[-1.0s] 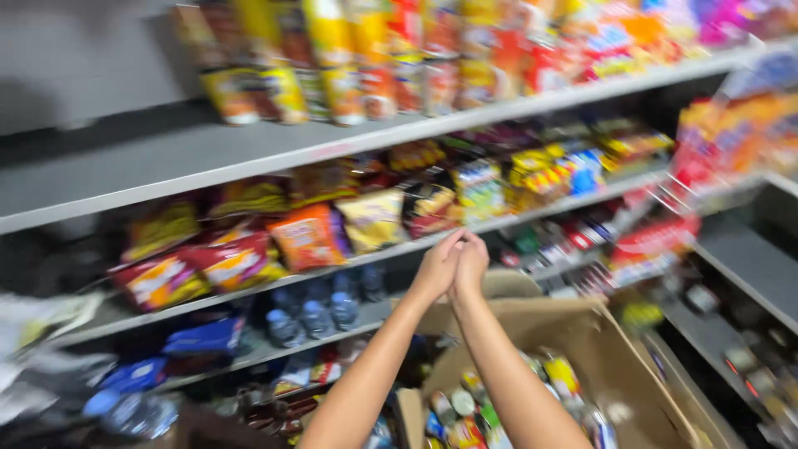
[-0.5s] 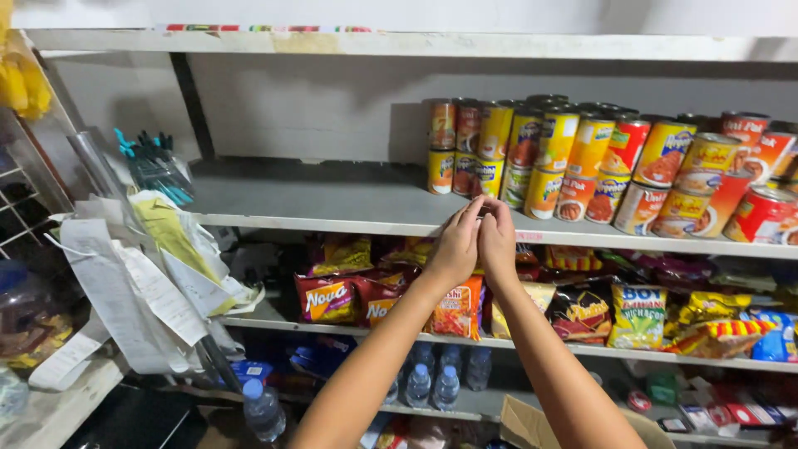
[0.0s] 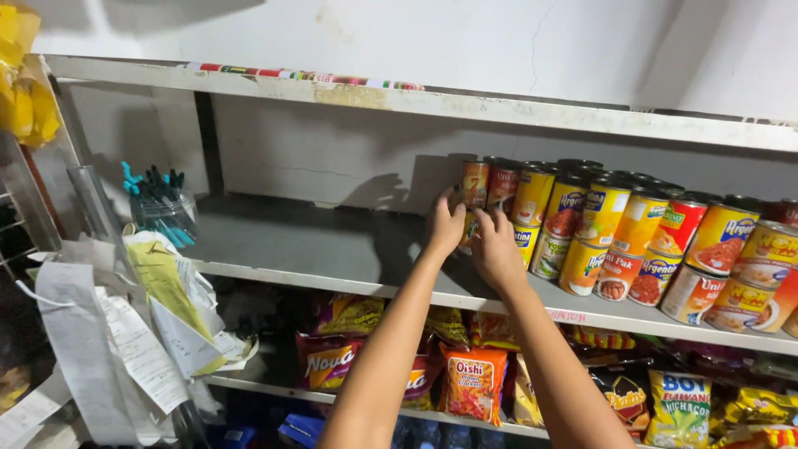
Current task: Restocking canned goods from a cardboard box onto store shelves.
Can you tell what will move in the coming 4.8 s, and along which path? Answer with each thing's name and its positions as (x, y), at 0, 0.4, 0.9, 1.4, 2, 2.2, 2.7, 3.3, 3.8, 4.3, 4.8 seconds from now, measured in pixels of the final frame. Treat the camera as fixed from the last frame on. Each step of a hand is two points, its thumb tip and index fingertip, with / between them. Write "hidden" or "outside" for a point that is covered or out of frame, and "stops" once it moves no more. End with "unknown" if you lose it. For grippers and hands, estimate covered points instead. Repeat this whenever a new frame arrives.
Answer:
red-orange labeled food can: (474, 183) (475, 189) (503, 222) outside outside outside hidden hidden hidden hidden hidden
left hand: (462, 205)/(454, 186) (484, 210)/(463, 186) (533, 246)/(502, 215) outside/(693, 440) outside outside outside outside/(607, 440) (527, 318)/(529, 294) (459, 234)/(462, 207) (451, 240)/(451, 216)
right hand: (478, 240)/(479, 210) (484, 237)/(496, 209) (539, 257)/(568, 239) outside/(732, 441) outside outside outside outside/(607, 446) (534, 312)/(533, 300) (468, 227)/(470, 198) (457, 224)/(478, 205)

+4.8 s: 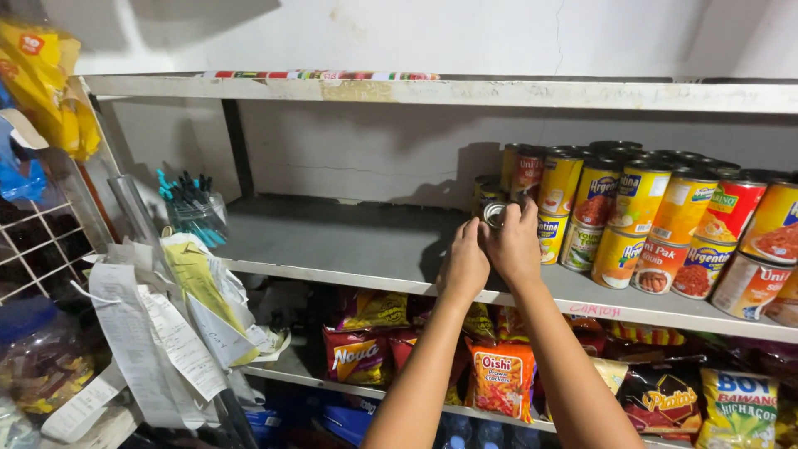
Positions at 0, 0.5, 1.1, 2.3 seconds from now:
yellow-orange juice can: (495, 221) (517, 230) outside hidden
left hand: (477, 246)/(476, 218) (506, 259)/(500, 218) outside outside
right hand: (484, 227)/(507, 206) (518, 241)/(546, 220) outside outside

